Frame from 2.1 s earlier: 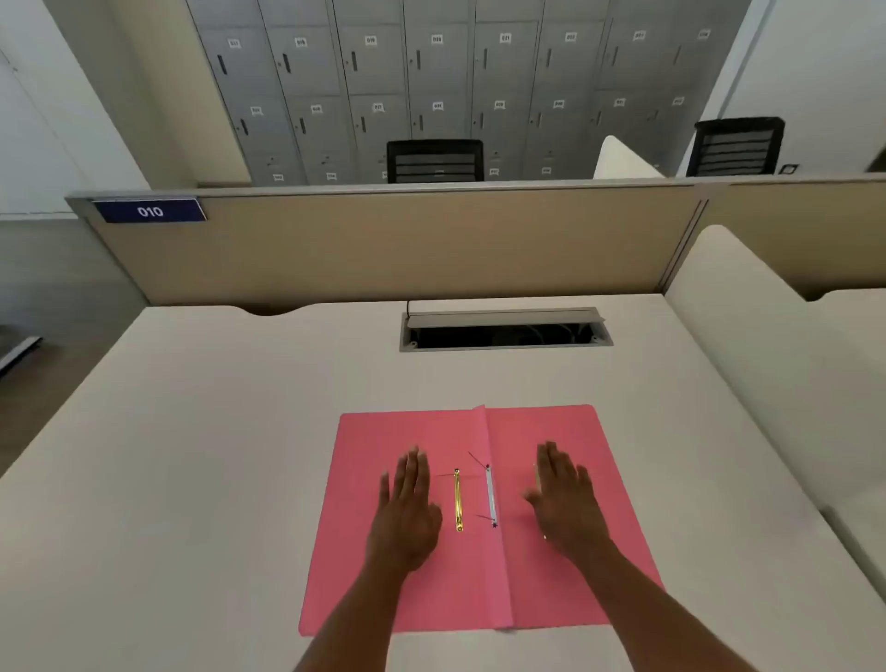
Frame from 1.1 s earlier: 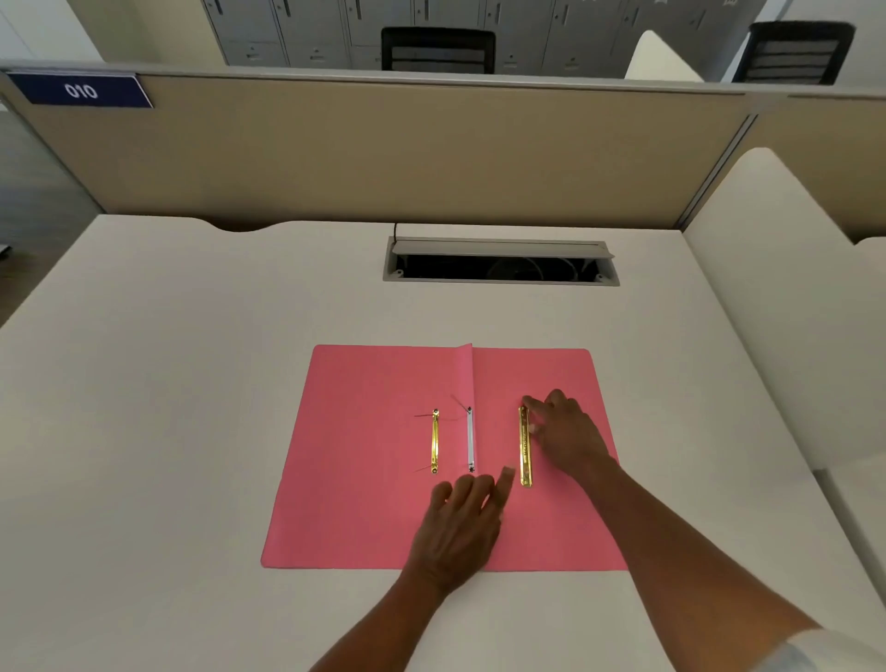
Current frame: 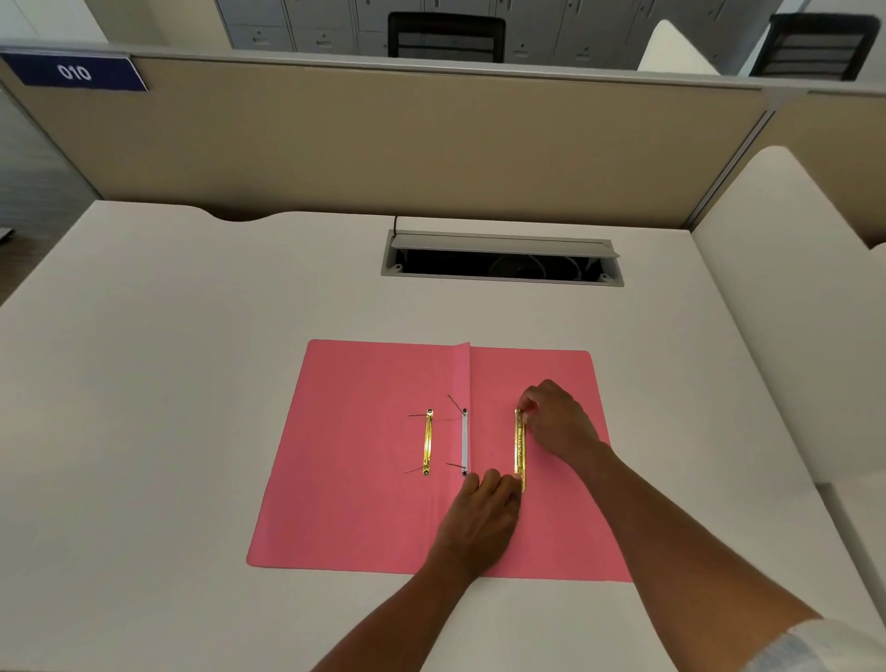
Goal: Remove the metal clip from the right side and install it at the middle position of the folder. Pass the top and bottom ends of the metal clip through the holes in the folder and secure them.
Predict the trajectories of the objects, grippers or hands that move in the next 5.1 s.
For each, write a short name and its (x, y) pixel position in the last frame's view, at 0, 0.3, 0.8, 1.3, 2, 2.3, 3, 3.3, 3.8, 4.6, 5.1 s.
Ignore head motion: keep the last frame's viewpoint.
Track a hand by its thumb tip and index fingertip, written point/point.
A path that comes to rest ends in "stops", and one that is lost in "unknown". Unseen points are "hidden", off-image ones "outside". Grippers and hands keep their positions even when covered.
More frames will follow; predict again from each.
wide gold metal clip bar: (521, 449) (520, 449) (521, 445) (496, 414) (421, 417) (430, 431) (440, 433) (440, 434) (445, 434) stops
left hand: (505, 510)/(508, 495) (505, 507)/(508, 490) (508, 511)/(511, 493) (485, 426)/(479, 409) (417, 421)/(425, 425) (425, 433)/(429, 439) (436, 435)/(436, 443) (439, 436)/(438, 444) (441, 436)/(443, 445) stops
right hand: (529, 415)/(520, 410) (528, 416)/(518, 410) (526, 416)/(523, 410) (504, 385)/(506, 372) (467, 430)/(463, 421) (458, 476)/(450, 459) (449, 470)/(446, 464) (450, 471)/(446, 464) (459, 412)/(457, 396) (453, 414)/(450, 406) (456, 413)/(451, 406)

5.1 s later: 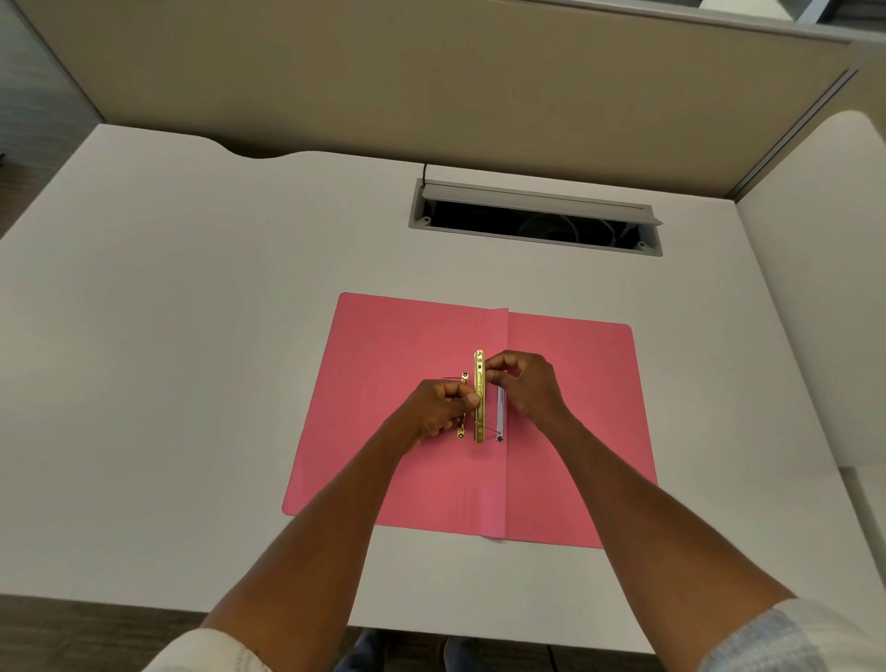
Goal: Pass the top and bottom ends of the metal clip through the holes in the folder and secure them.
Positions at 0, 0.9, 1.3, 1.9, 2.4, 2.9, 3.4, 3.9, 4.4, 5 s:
wide gold metal clip bar: (479, 396) (492, 400) (499, 403) (503, 408) stops
left hand: (477, 398)/(479, 405) (489, 402)/(488, 409) (490, 410)/(490, 407) (502, 417)/(492, 405) (503, 417)/(492, 402) (504, 416)/(494, 398) (504, 414)/(497, 393) (501, 408)/(508, 376) stops
right hand: (488, 377)/(483, 369) (496, 394)/(494, 402) (502, 397)/(505, 409) (509, 406)/(513, 414) (505, 376)/(503, 367) (509, 368)/(506, 363) (502, 368)/(504, 366) (505, 367)/(507, 364) (518, 369)/(522, 367) (509, 365)/(512, 361)

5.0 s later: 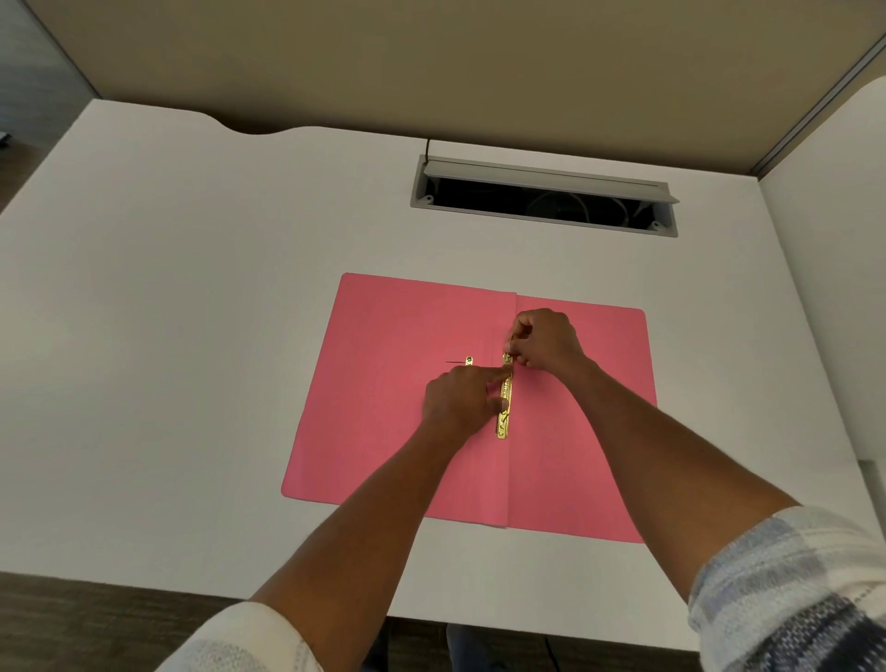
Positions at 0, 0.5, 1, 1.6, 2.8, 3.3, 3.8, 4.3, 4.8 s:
left hand: (503, 396)/(511, 364) (505, 397)/(510, 365) (508, 399)/(510, 367) (507, 401)/(511, 368) (506, 410)/(509, 365) (508, 418)/(511, 366) stops
right hand: (512, 350)/(515, 346) (514, 351)/(517, 342) (518, 389)/(524, 406) (518, 441)/(507, 436) (518, 444)/(506, 435) (508, 451)/(500, 438) (524, 449)/(509, 439) (521, 449)/(510, 441) (510, 456)/(505, 443)

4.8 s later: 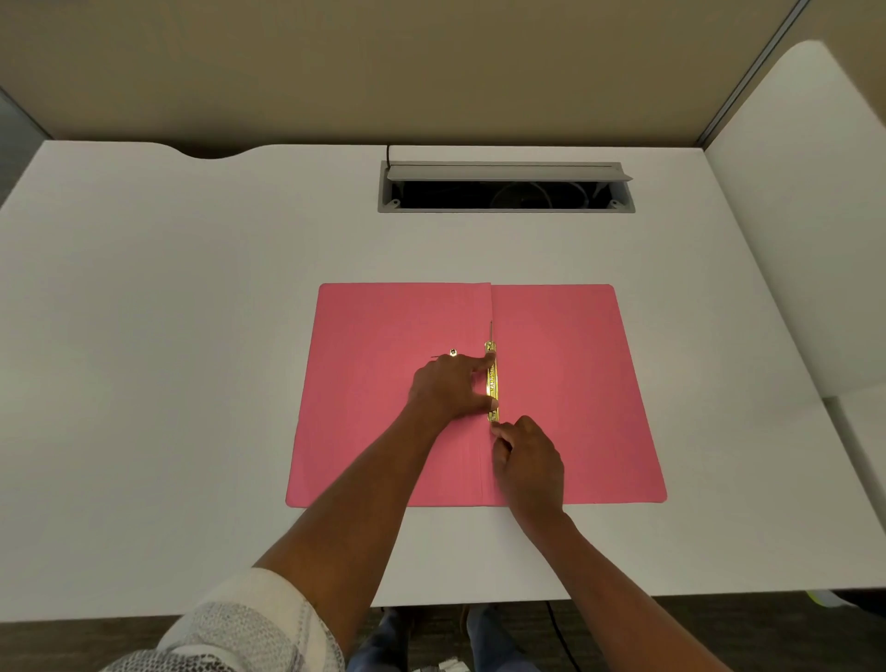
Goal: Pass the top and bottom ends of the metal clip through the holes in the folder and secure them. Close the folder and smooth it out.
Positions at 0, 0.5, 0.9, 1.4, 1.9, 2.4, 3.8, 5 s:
pink paper folder: (472, 392) (472, 392) (472, 392) (472, 392) (472, 392) (472, 392) (497, 383) (566, 395)
left hand: (498, 401)/(493, 351) (496, 402)/(492, 350) (449, 375)/(452, 334) (399, 380)/(385, 341) (346, 358)/(312, 357) (327, 336)/(310, 355) (422, 316)/(452, 329) (526, 392)/(504, 343)
right hand: (502, 437)/(496, 426) (513, 433)/(506, 418) (520, 390)/(549, 350) (526, 383)/(557, 342) (527, 383)/(557, 343) (527, 383)/(558, 342) (527, 383)/(558, 341) (664, 391)/(666, 361)

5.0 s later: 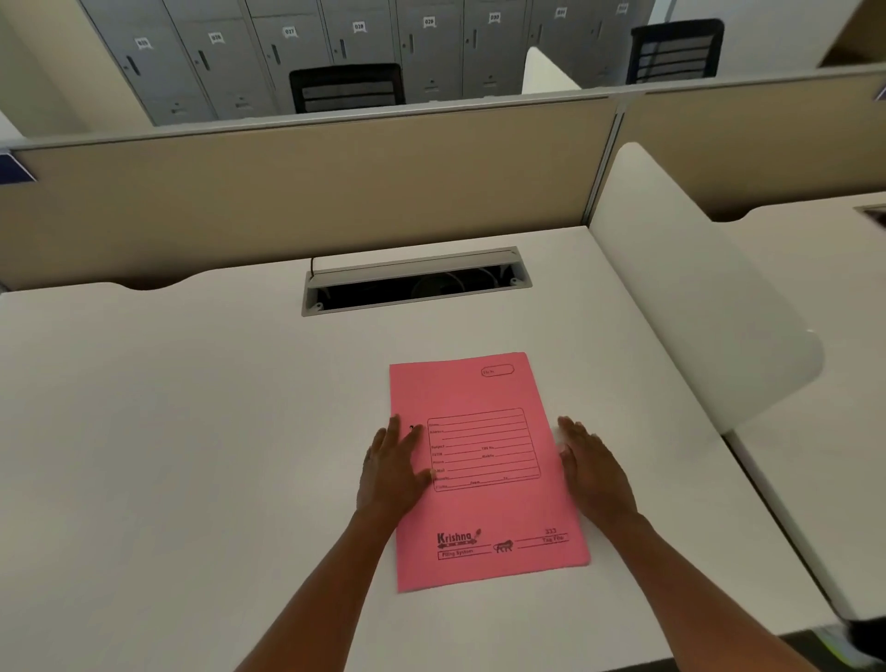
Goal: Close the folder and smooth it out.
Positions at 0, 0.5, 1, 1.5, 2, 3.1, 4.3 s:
pink paper folder: (483, 466) (477, 465) (475, 465) (428, 452) (319, 438) (229, 352) (229, 351)
left hand: (436, 469)/(414, 423) (419, 459)/(396, 452) (407, 456)/(406, 456) (355, 442)/(357, 439) (246, 431)/(245, 431) (171, 345)/(172, 341) (247, 359)/(240, 332)
right hand: (565, 449)/(566, 419) (516, 463)/(546, 423) (515, 462)/(544, 424) (482, 444)/(511, 420) (373, 425)/(386, 387) (271, 344)/(284, 321) (262, 356)/(282, 326)

